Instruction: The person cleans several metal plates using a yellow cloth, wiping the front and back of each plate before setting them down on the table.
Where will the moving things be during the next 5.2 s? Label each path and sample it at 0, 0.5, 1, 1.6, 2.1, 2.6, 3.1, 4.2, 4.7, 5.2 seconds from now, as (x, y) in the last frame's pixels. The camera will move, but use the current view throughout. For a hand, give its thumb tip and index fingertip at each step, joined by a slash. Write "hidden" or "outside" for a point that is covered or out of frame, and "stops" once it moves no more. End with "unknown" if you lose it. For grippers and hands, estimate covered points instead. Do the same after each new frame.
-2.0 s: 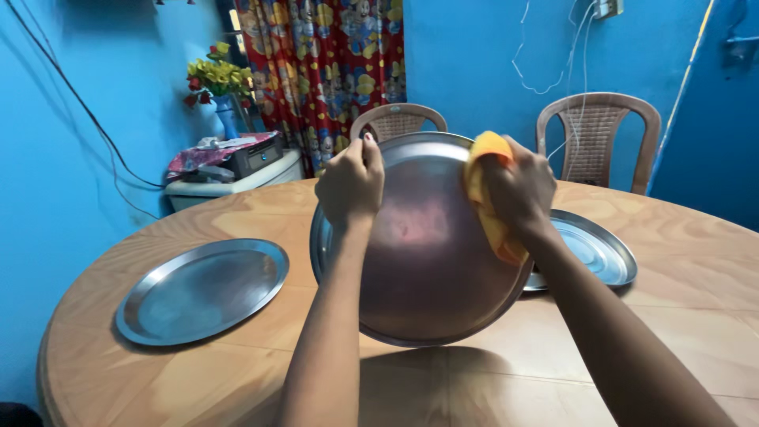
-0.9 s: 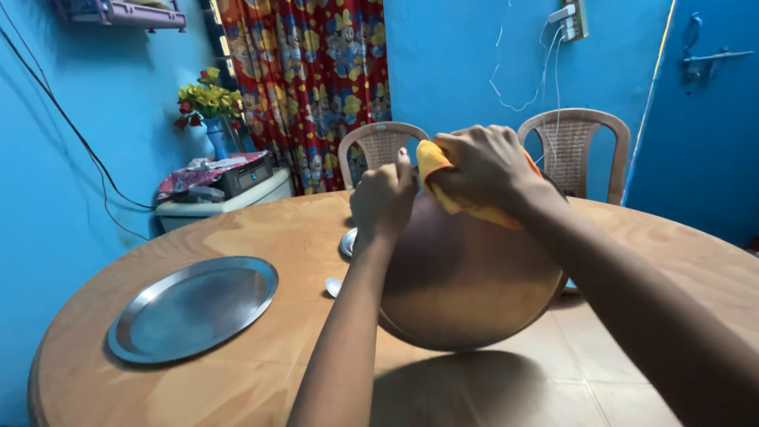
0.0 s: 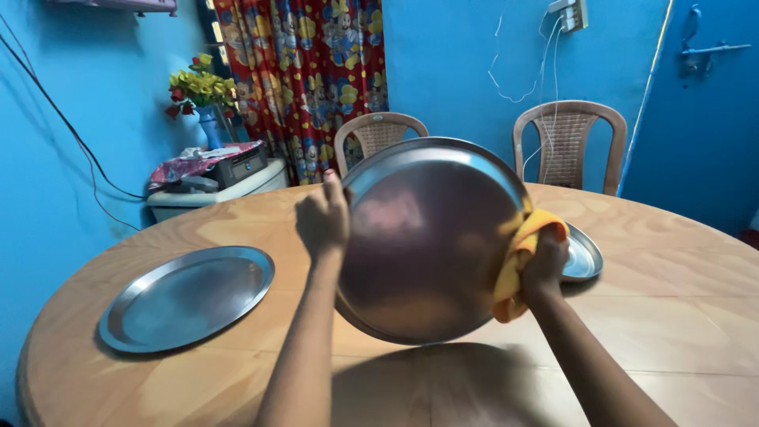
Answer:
large round steel plate: (429, 241) (457, 249) (456, 236) (418, 241) (432, 246) (458, 235) (432, 238) (444, 235) (410, 240) (401, 244)
yellow cloth: (522, 261) (466, 183) (486, 169) (503, 266) (516, 221) (476, 174) (486, 191) (462, 176) (501, 227) (486, 276)
left hand: (330, 172)/(350, 198) (391, 145)/(394, 170) (393, 142)/(403, 166) (309, 180)/(328, 202) (346, 161)/(352, 204) (424, 132)/(416, 159) (361, 151)/(370, 171) (413, 130)/(409, 154) (351, 145)/(357, 167) (316, 171)/(329, 191)
right hand: (552, 219)/(533, 217) (440, 158)/(452, 157) (468, 140)/(475, 135) (530, 220)/(510, 222) (509, 184)/(513, 192) (454, 156)/(472, 144) (485, 154)/(495, 157) (442, 159)/(450, 150) (509, 184)/(503, 206) (510, 243)/(496, 248)

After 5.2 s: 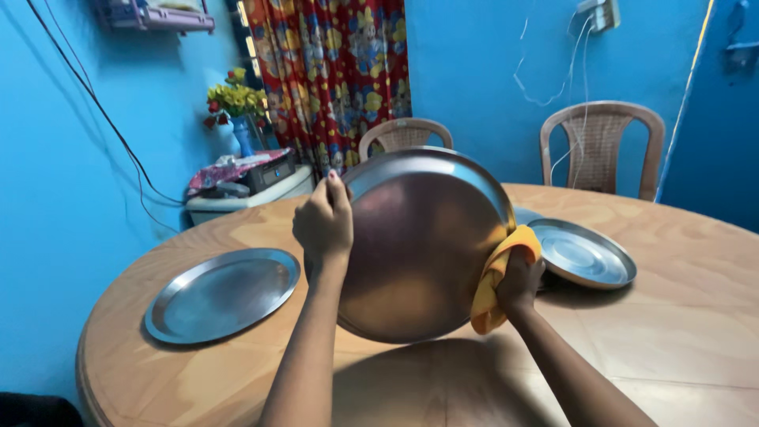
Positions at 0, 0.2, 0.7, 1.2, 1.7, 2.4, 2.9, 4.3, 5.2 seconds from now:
large round steel plate: (413, 244) (422, 249) (451, 238) (423, 237) (390, 256) (410, 248) (441, 279) (446, 328) (445, 334)
yellow cloth: (498, 276) (515, 254) (475, 183) (502, 222) (433, 285) (452, 272) (522, 254) (466, 307) (457, 269)
left hand: (333, 175)/(345, 194) (319, 199)/(330, 214) (390, 150)/(395, 168) (349, 167)/(356, 189) (333, 197)/(338, 212) (363, 205)/(382, 211) (461, 299)/(468, 285) (358, 293)/(371, 290) (355, 289)/(368, 290)
right hand: (521, 244)/(509, 249) (512, 238)/(523, 231) (452, 166)/(471, 159) (503, 187)/(510, 198) (415, 301)/(417, 268) (459, 245)/(467, 243) (554, 220)/(516, 218) (441, 325)/(442, 291) (429, 278)/(431, 253)

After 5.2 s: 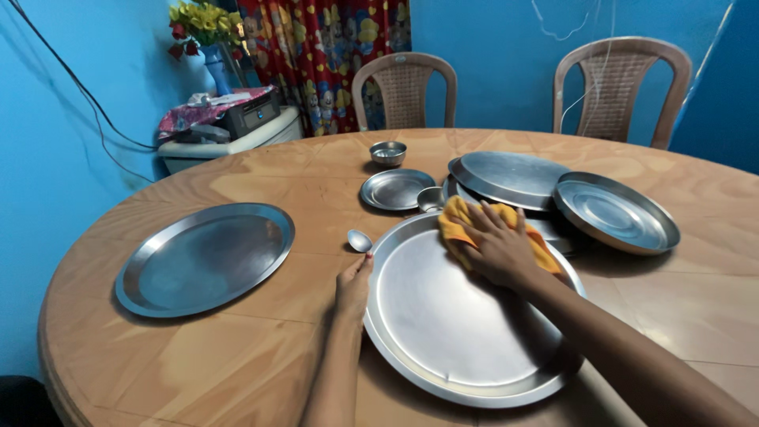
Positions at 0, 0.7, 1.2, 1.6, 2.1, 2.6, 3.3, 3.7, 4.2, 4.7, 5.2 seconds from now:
yellow cloth: (489, 235) (449, 335) (426, 245) (504, 238) (547, 289) (506, 264) (507, 328) (511, 259) (427, 261) (472, 342) (521, 259)
left hand: (369, 255)/(383, 255) (349, 253)/(375, 257) (364, 249)/(381, 267) (364, 250)/(375, 274) (359, 252)/(373, 275) (364, 251)/(373, 277) (358, 251)/(373, 270) (361, 251)/(376, 270) (358, 249)/(375, 267) (344, 248)/(373, 254) (354, 250)/(376, 255)
right hand: (456, 244)/(457, 215) (427, 380)/(412, 351) (399, 266)/(387, 226) (469, 250)/(473, 219) (507, 296)/(512, 263) (463, 275)/(473, 241) (485, 375)/(465, 324) (480, 277)/(479, 245) (396, 284)/(399, 248) (449, 361)/(426, 323) (489, 271)/(487, 243)

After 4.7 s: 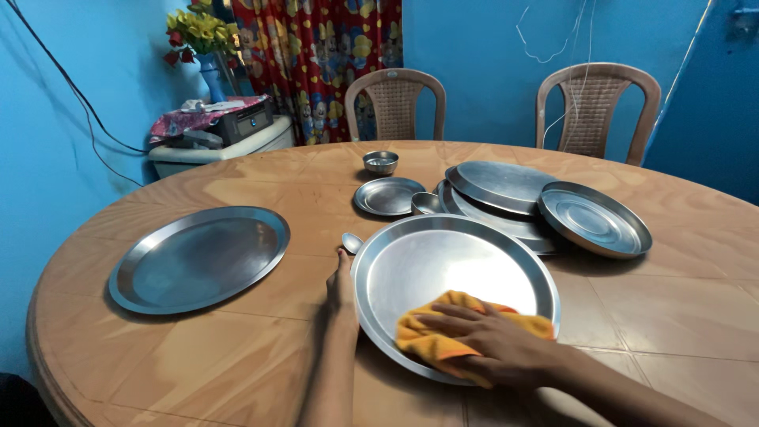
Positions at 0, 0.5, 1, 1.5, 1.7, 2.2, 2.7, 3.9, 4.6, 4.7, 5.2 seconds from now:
yellow cloth: (463, 336) (508, 261) (437, 245) (404, 296) (439, 323) (513, 278) (438, 234) (513, 285) (412, 276) (415, 295) (505, 338)
left hand: (339, 250)/(366, 256) (348, 252)/(369, 258) (353, 252)/(368, 263) (330, 247)/(366, 259) (322, 249)/(367, 255) (354, 258)/(368, 268) (360, 259)/(370, 274) (364, 265)/(372, 266) (355, 256)/(366, 273) (353, 255)/(362, 278) (352, 254)/(369, 272)
right hand: (441, 353)/(419, 319) (477, 272)/(476, 247) (406, 257)/(405, 224) (368, 327)/(367, 279) (412, 361)/(397, 312) (487, 304)/(477, 269) (403, 248)/(404, 217) (498, 317)/(474, 286) (386, 304)/(381, 266) (392, 327)/(380, 291) (497, 364)/(469, 347)

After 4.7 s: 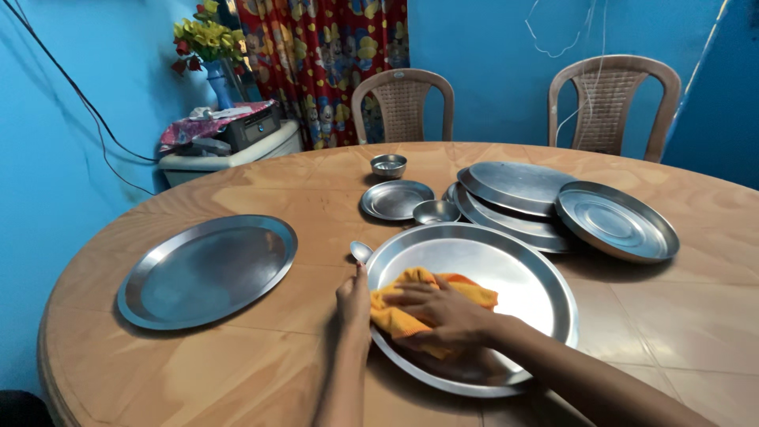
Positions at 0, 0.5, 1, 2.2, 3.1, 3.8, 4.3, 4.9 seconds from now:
yellow cloth: (425, 307) (522, 353) (421, 312) (483, 340) (405, 263) (518, 265) (490, 341) (422, 279)
left hand: (360, 264)/(369, 288) (359, 264)/(376, 282) (359, 265)/(370, 285) (355, 264)/(369, 289) (329, 261)/(368, 269) (370, 270)/(374, 271) (363, 275)/(369, 277) (359, 269)/(374, 285)
right hand: (401, 343)/(388, 303) (514, 383)/(483, 362) (409, 333)/(394, 310) (462, 371)/(440, 323) (373, 283)/(364, 259) (481, 275)/(483, 248) (462, 380)/(449, 334) (393, 298)/(388, 276)

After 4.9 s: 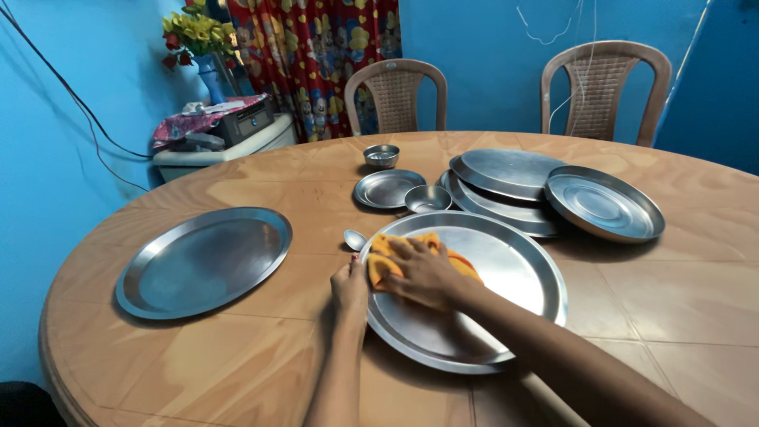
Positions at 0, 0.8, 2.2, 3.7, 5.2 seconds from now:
large round steel plate: (461, 289) (456, 290) (257, 270) (199, 264) (199, 264)
yellow cloth: (415, 263) (512, 301) (512, 255) (532, 241) (549, 228)
steel plate with sloped rim: (509, 173) (509, 173) (509, 173) (509, 173) (485, 169)
left hand: (355, 256)/(369, 272) (356, 259)/(367, 261) (200, 319)/(205, 319) (333, 252)/(306, 239) (437, 177)/(426, 192)
right hand: (387, 281)/(383, 262) (475, 305)/(482, 277) (535, 223)/(515, 219) (563, 215)/(538, 200) (587, 210)/(559, 193)

